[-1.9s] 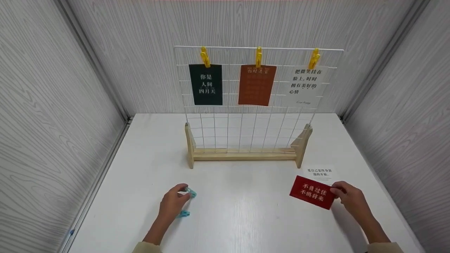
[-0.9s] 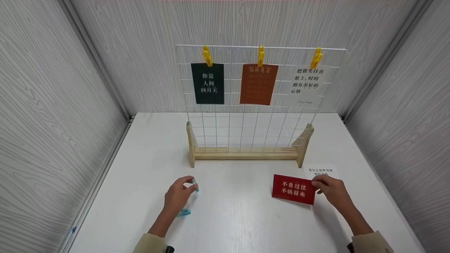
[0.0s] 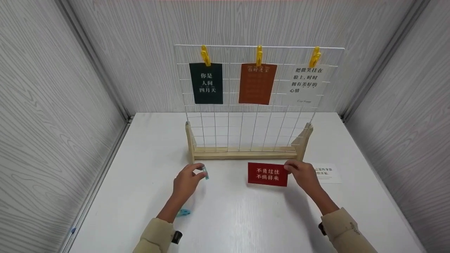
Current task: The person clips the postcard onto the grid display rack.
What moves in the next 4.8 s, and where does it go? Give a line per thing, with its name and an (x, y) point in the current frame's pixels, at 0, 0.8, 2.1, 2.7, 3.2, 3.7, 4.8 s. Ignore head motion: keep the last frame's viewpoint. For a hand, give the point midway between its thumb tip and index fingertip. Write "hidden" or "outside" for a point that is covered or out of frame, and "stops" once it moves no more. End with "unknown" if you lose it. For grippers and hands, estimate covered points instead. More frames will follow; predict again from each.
red postcard: (268, 174) (251, 163) (233, 146) (231, 140) (229, 137) stops
light blue clothespin: (205, 172) (214, 154) (220, 131) (220, 126) (222, 124) stops
left hand: (203, 166) (212, 149) (217, 125) (217, 120) (218, 117) stops
right hand: (281, 163) (265, 151) (245, 136) (242, 130) (240, 127) stops

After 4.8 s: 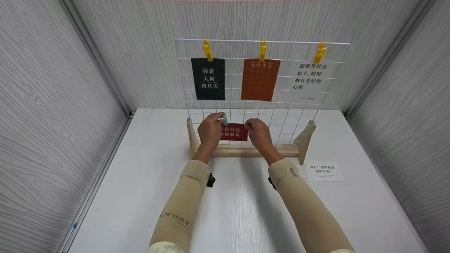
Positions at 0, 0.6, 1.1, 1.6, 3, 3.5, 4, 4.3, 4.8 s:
left hand: (221, 113) (222, 113) (221, 113) (216, 118) (189, 170) (186, 185) (184, 194) (183, 198) (179, 207)
right hand: (243, 122) (244, 122) (248, 125) (258, 133) (322, 159) (324, 165) (326, 166) (327, 168) (330, 167)

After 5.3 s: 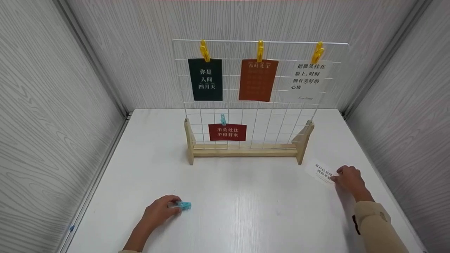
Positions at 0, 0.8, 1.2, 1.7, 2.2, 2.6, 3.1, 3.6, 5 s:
small white postcard: (324, 173) (327, 173) (329, 167) (330, 160) (329, 158) (334, 151) (333, 146) (309, 148) (279, 140)
light blue clothespin: (184, 205) (180, 194) (182, 191) (186, 188) (188, 184) (192, 181) (201, 177) (220, 166) (261, 134)
left hand: (179, 202) (177, 185) (178, 182) (181, 182) (184, 178) (189, 175) (198, 171) (216, 160) (258, 127)
right hand: (331, 171) (340, 171) (341, 167) (342, 163) (343, 160) (349, 155) (347, 150) (326, 146) (291, 131)

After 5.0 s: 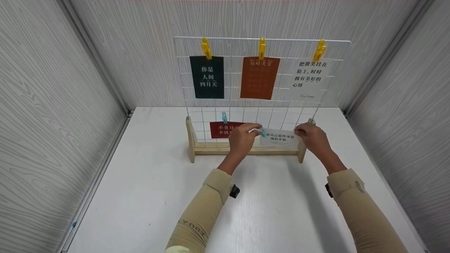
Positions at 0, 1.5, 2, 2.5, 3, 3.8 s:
light blue clothespin: (262, 131) (274, 120) (275, 120) (276, 120) stops
left hand: (259, 125) (273, 113) (273, 112) (274, 112) stops
right hand: (292, 129) (292, 122) (292, 121) (291, 121) (292, 121) (294, 120)

